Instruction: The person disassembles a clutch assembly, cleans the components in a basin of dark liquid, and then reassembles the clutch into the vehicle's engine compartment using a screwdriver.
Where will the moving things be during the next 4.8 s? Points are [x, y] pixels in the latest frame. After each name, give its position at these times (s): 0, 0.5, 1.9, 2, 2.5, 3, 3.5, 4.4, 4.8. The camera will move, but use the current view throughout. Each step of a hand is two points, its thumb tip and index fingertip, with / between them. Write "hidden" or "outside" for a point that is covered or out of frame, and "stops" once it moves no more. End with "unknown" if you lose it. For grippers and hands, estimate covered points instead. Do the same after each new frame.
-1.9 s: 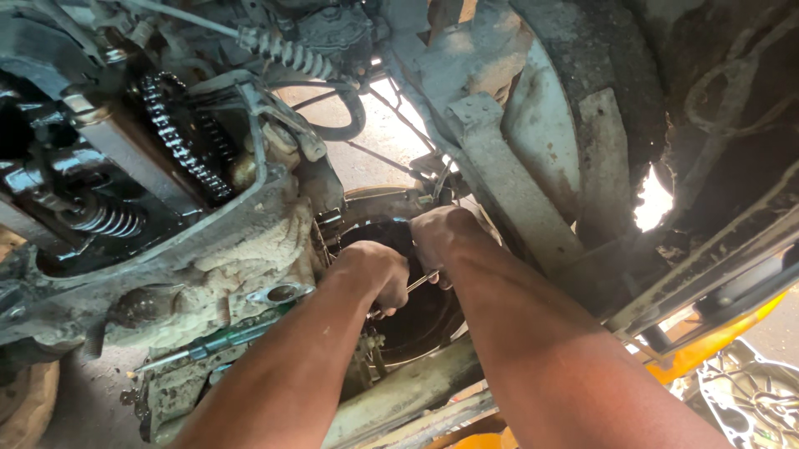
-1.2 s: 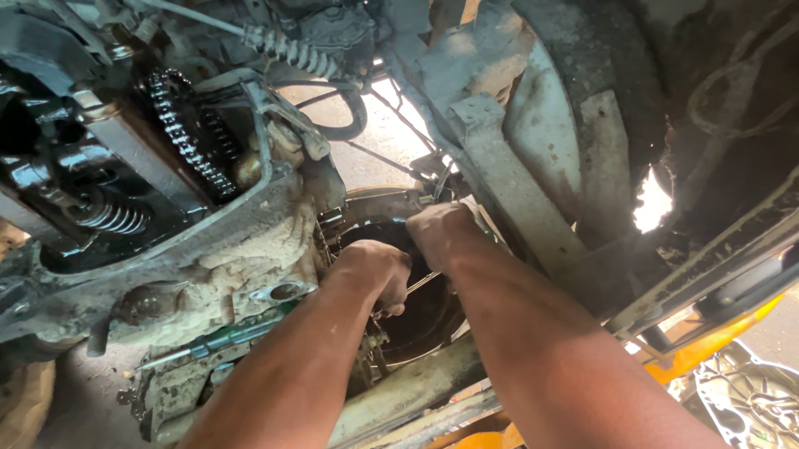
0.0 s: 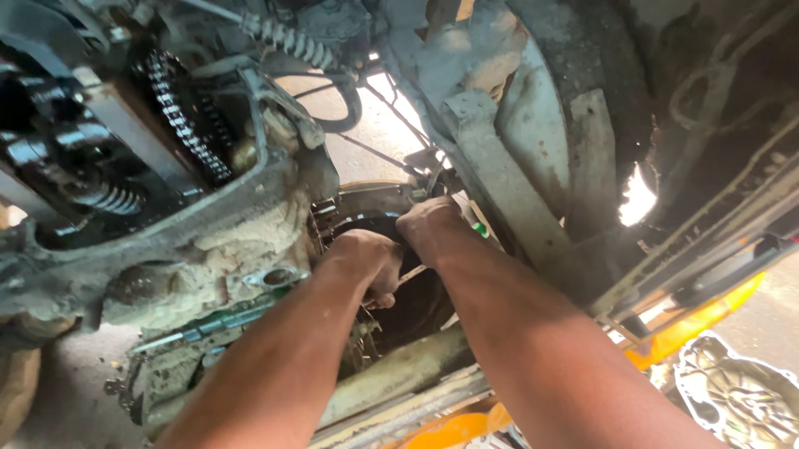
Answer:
green-handled screwdriver: [421, 268] [421, 273] [419, 276] [418, 275] [417, 270] [416, 270] [413, 264] [463, 217] [478, 247]
right hand: [436, 247]/[424, 233] [434, 243]/[424, 236] [428, 246]/[422, 233] [432, 253]/[425, 238] [427, 244]/[421, 229] [423, 238]/[422, 225] [445, 230]/[457, 218] [426, 203]/[436, 190] [422, 191]/[428, 181]

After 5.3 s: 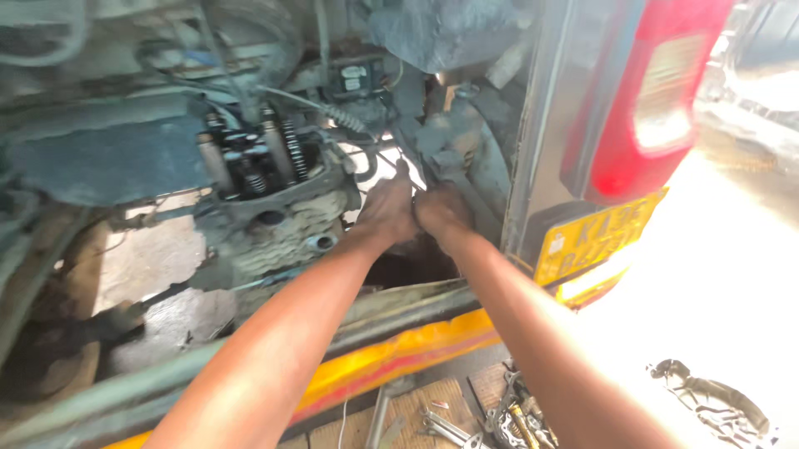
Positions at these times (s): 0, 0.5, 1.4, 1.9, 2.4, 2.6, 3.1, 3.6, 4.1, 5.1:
green-handled screwdriver: [468, 254] [497, 291] [634, 362] [617, 359] [556, 365] [520, 344] [412, 272] [401, 165] [416, 180] [400, 201]
small dark metal gear: hidden [451, 330] [590, 390] [584, 390] [567, 397] [567, 397] [567, 397] hidden hidden hidden
left hand: [415, 222]/[393, 161] [457, 345]/[454, 227] [578, 416]/[593, 360] [562, 378]/[552, 362] [513, 383]/[536, 362] [494, 321]/[496, 291] [351, 249]/[362, 202] [400, 194]/[394, 177] [414, 212]/[397, 193] [410, 180]/[391, 159]
right hand: [422, 190]/[432, 189] [501, 319]/[491, 302] [666, 377]/[665, 371] [639, 371]/[637, 364] [574, 383]/[569, 360] [534, 365]/[526, 352] [432, 271]/[422, 234] [403, 128]/[420, 112] [412, 161]/[423, 156] [414, 175]/[413, 164]

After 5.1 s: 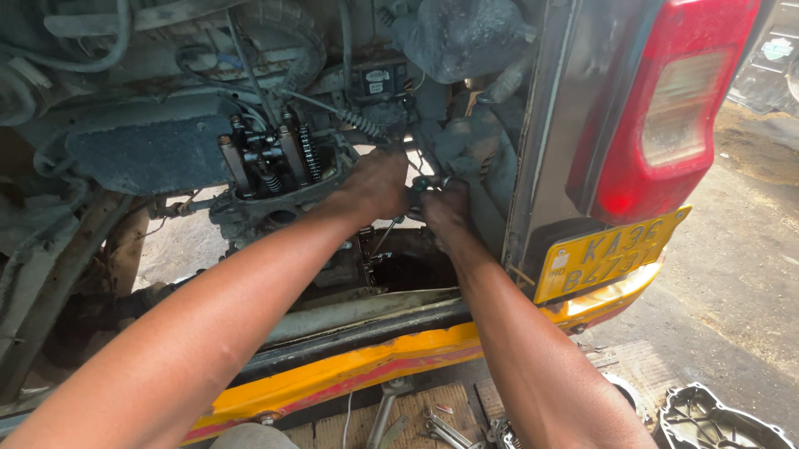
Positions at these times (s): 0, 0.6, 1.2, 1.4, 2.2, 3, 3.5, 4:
green-handled screwdriver: [398, 218] [402, 203] [385, 225] [391, 220] hidden hidden hidden [398, 238]
left hand: [407, 199]/[391, 177] [403, 208]/[400, 180] [416, 209]/[419, 183] [417, 203]/[421, 184] [411, 198]/[404, 187] [371, 236]/[376, 220] [322, 266]/[344, 248] [387, 226]/[391, 199]
right hand: [415, 194]/[416, 184] [404, 197]/[410, 184] [417, 186]/[424, 179] [432, 177]/[437, 175] [428, 202]/[440, 201] [423, 233]/[442, 224] [419, 230]/[434, 225] [401, 248]/[410, 254]

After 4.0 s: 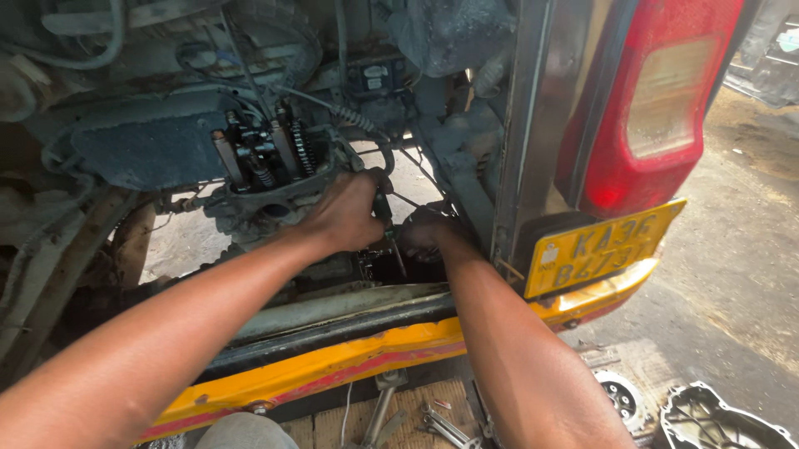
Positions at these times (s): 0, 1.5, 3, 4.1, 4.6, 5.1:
green-handled screwdriver: [388, 231] [410, 217] hidden [366, 264] [441, 355] [487, 446]
left hand: [377, 219]/[382, 192] [407, 235]/[410, 215] [431, 235]/[427, 243] [437, 362]/[414, 349] outside/[515, 435] outside/[410, 429]
right hand: [397, 243]/[407, 248] [389, 253]/[391, 246] [383, 248]/[392, 248] [373, 251]/[375, 242] [454, 380]/[441, 390] [474, 419]/[468, 407]

